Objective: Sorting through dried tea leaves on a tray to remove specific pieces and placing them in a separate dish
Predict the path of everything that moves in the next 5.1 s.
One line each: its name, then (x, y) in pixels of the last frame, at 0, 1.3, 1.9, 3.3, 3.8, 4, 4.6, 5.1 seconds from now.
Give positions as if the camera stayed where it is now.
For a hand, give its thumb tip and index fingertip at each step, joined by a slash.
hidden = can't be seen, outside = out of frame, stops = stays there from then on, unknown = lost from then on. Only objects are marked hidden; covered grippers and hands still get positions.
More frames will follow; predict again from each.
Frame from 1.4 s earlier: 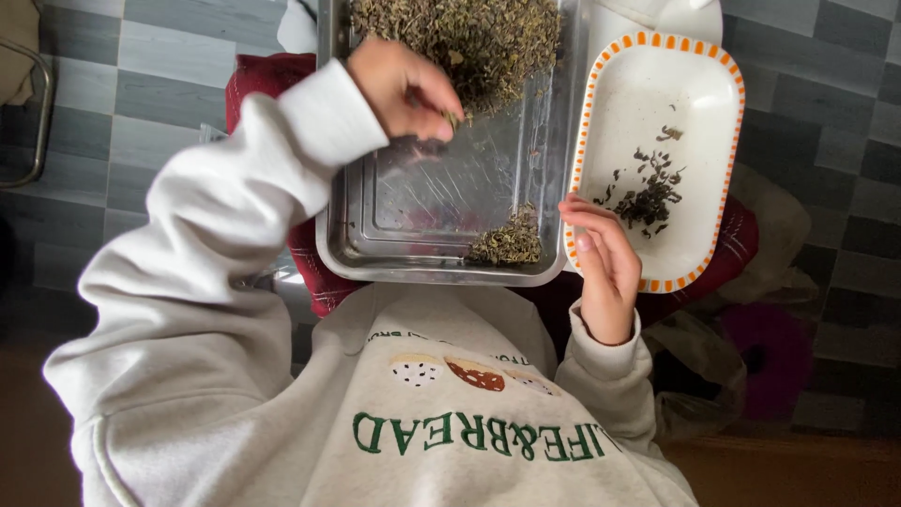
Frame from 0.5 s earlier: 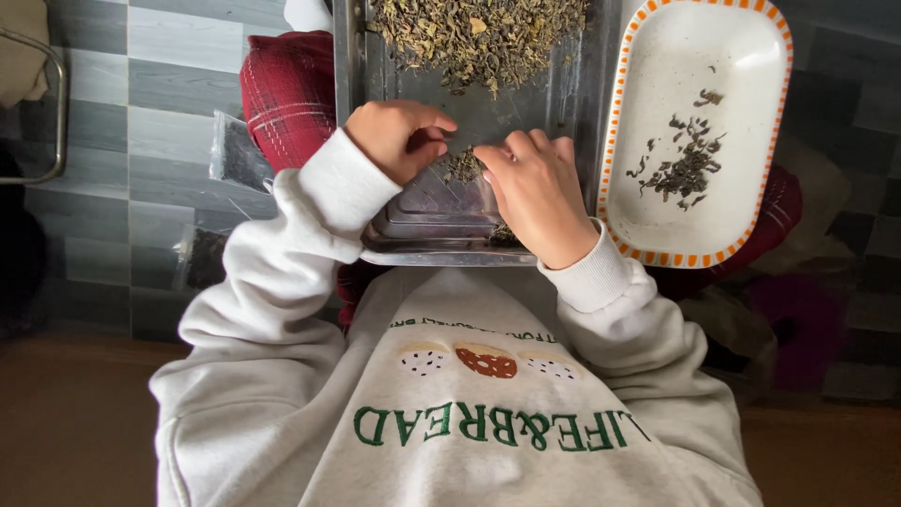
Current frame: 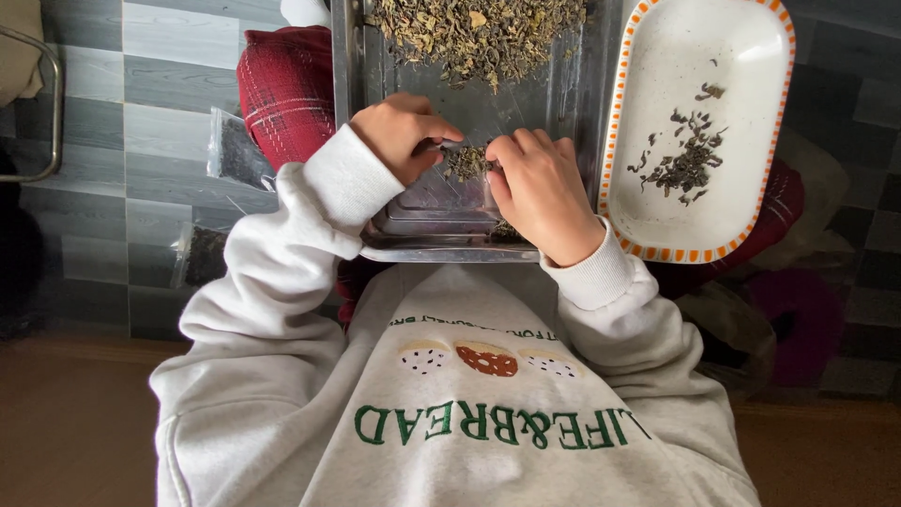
bunch of dark tea leaf pieces: hidden hidden hidden hidden (463, 169) (458, 169) (447, 168) (438, 167)
left hand: (437, 154)/(449, 140) (446, 159)/(446, 155) (437, 107)/(442, 95) (451, 148)/(450, 149) (476, 132)/(468, 159) (473, 123)/(446, 151) (453, 173)/(456, 165) (480, 111)/(474, 159)
right hand: (496, 179)/(493, 161) (507, 183)/(509, 166) (514, 177)/(516, 165) (492, 168)/(499, 165) (486, 156)/(479, 142) (507, 145)/(495, 128) (504, 160)/(501, 150) (458, 160)/(451, 147)

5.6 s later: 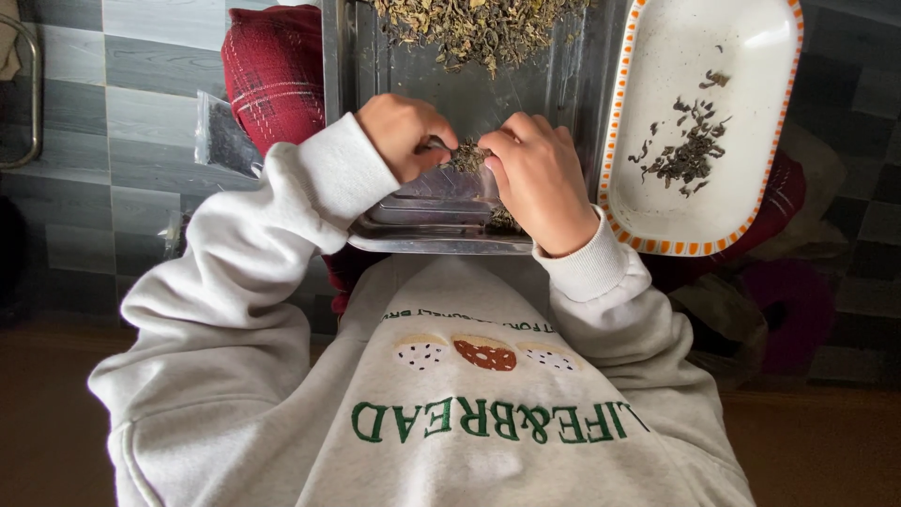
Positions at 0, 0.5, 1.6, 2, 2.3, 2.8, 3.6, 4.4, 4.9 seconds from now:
bunch of dark tea leaf pieces: hidden hidden (443, 167) (404, 131) (391, 125) (415, 142) hidden hidden hidden
left hand: (471, 146)/(460, 154) (450, 160)/(450, 159) (483, 108)/(461, 165) (437, 85)/(429, 122) (406, 73)/(409, 100) (422, 99)/(467, 104) (366, 73)/(339, 110) (437, 119)/(432, 127) (459, 146)/(473, 144)
right hand: (484, 146)/(480, 138) (506, 145)/(501, 143) (466, 150)/(448, 130) (484, 144)/(479, 138) (479, 154)/(483, 161) (479, 135)/(475, 134) (486, 156)/(471, 156) (492, 165)/(497, 166) (522, 149)/(521, 152)

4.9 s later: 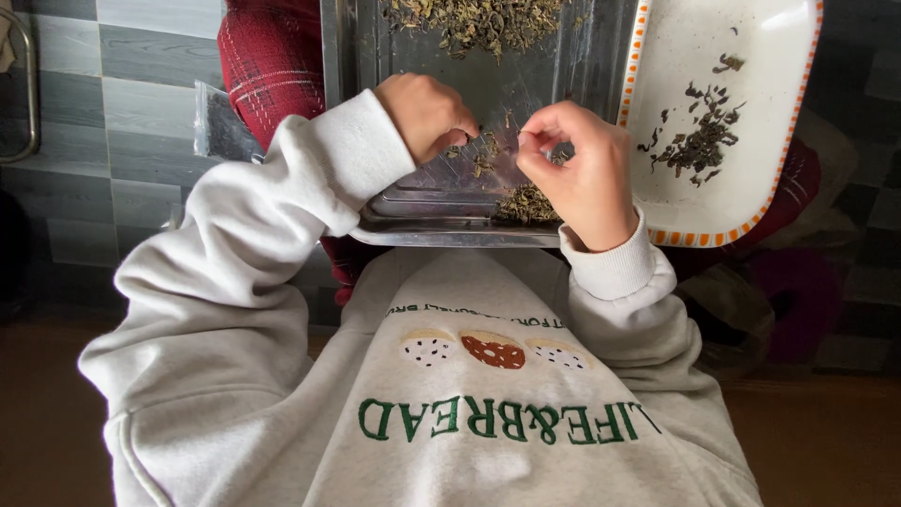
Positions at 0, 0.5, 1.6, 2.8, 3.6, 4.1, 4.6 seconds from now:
left hand: (463, 135)/(477, 133) (461, 140)/(462, 143) (470, 157)/(470, 151) (422, 105)/(388, 142) (326, 124)/(330, 173) (336, 127)/(340, 177) (342, 130)/(340, 179)
right hand: (529, 138)/(528, 141) (529, 141)/(519, 134) (516, 153)/(517, 157) (535, 155)/(533, 144) (460, 210)/(436, 165) (498, 217)/(494, 155) (494, 233)/(488, 187)

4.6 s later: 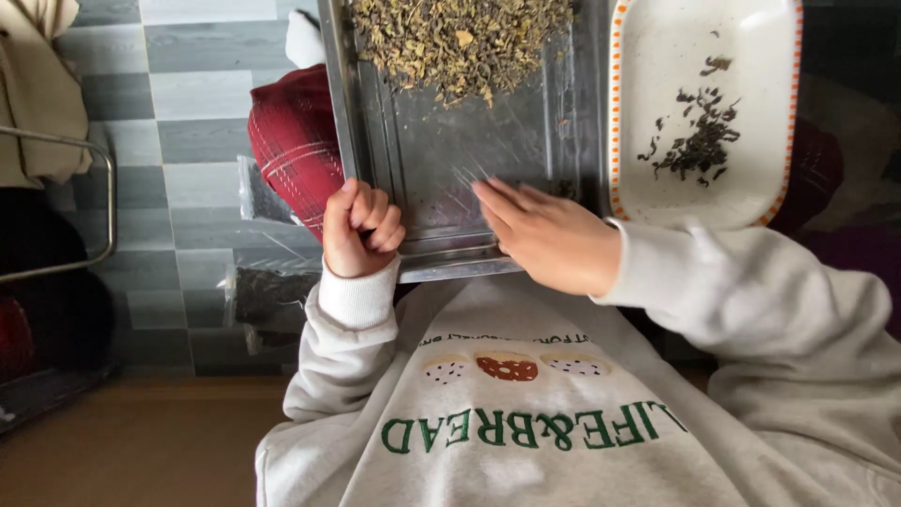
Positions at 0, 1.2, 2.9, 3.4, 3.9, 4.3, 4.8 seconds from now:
small clump of dried tea leaves: hidden hidden hidden hidden hidden (473, 151) (465, 182)
left hand: (351, 181)/(354, 223) outside/(736, 17) outside unknown
right hand: (500, 253)/(490, 212) (626, 195)/(668, 142) (673, 173)/(677, 162) (662, 177)/(666, 166) (658, 176)/(662, 164) (607, 181)/(608, 169) (515, 192)/(504, 180)

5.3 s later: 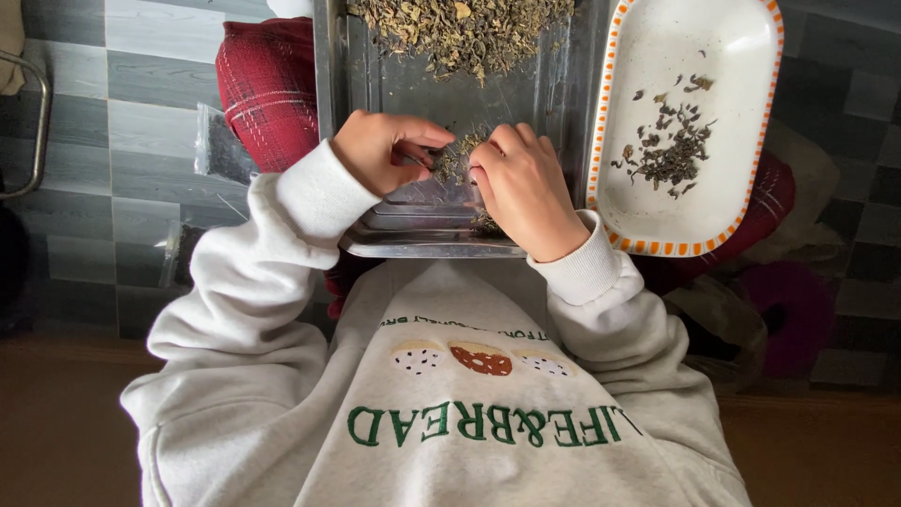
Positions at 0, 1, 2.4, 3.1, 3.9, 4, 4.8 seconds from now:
left hand: (422, 173)/(450, 140) (433, 159)/(435, 157) (410, 127)/(430, 131) (368, 97)/(373, 124) (421, 130)/(428, 124) (426, 134)/(430, 125) (465, 160)/(466, 163)
right hand: (480, 173)/(482, 171) (476, 180)/(462, 179) (464, 164)/(457, 156) (488, 146)/(472, 130) (495, 137)/(493, 142) (498, 134)/(494, 134) (491, 159)/(487, 153)

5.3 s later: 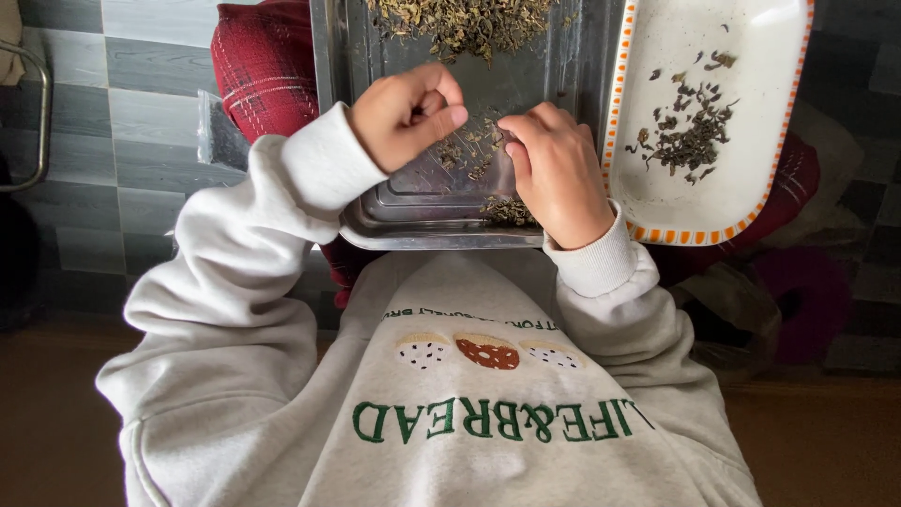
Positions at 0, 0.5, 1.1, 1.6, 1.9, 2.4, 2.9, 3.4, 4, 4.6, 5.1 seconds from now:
small clump of dried tea leaves: (472, 148) (472, 148) (472, 148) (472, 148) (444, 143) (447, 144) (438, 145) (429, 147) (442, 147) (454, 147) (479, 156)
bunch of dark tea leaf pieces: hidden (401, 109) (399, 109) (402, 134) (381, 129) (385, 127) (415, 135) (313, 117) (345, 139) (350, 133) (346, 129)
left hand: (465, 116)/(456, 115) (422, 71)/(409, 98) (388, 43)/(448, 63) (402, 80)/(449, 93) (372, 75)/(405, 88) (372, 73)/(402, 87) (406, 81)/(451, 76) (278, 63)/(292, 56) (315, 94)/(361, 68) (320, 93)/(360, 71) (310, 90)/(348, 71)
right hand: (517, 143)/(503, 127) (508, 142)/(507, 139) (514, 140)/(515, 146) (474, 118)/(473, 115) (466, 144)/(468, 148) (464, 137)/(475, 150) (455, 122)/(439, 116) (443, 146)/(446, 145) (418, 150)/(427, 155) (477, 136)/(453, 90) (482, 191)/(466, 155)

